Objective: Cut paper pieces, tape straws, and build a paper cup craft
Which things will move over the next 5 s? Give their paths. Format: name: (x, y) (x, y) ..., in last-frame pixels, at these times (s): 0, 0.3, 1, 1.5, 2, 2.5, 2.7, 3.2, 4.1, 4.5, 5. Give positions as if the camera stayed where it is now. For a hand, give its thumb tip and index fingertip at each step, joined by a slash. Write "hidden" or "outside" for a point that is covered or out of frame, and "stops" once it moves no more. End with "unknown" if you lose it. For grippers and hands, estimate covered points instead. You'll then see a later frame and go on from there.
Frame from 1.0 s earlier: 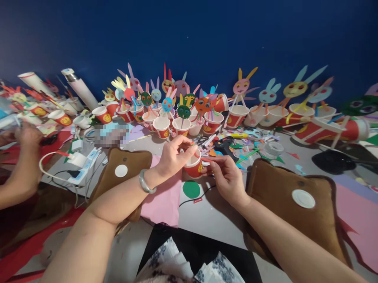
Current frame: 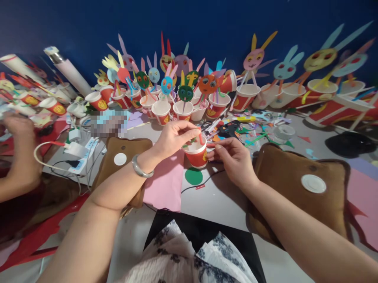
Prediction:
red paper cup with green and pink straws: (196, 153) (197, 157) (202, 152) (216, 147) (216, 148) (217, 149) (216, 149) (218, 149) (217, 154) (218, 154) (216, 151)
left hand: (204, 129)/(200, 136) (209, 135)/(202, 136) (203, 134)/(204, 124) (212, 166)/(212, 141) (215, 162)/(212, 139) (215, 164)/(215, 140) (216, 164)/(216, 140) (213, 160)/(212, 140) (210, 147)/(202, 148) (213, 146)/(202, 148) (203, 145)/(196, 145)
right hand: (214, 143)/(217, 145) (209, 150)/(207, 143) (213, 150)/(216, 149) (226, 150)/(229, 153) (217, 150)/(218, 149) (219, 153)/(217, 153) (219, 153)/(216, 153) (216, 148)/(211, 149) (231, 141)/(230, 140) (233, 141)/(235, 141) (227, 144)/(227, 143)

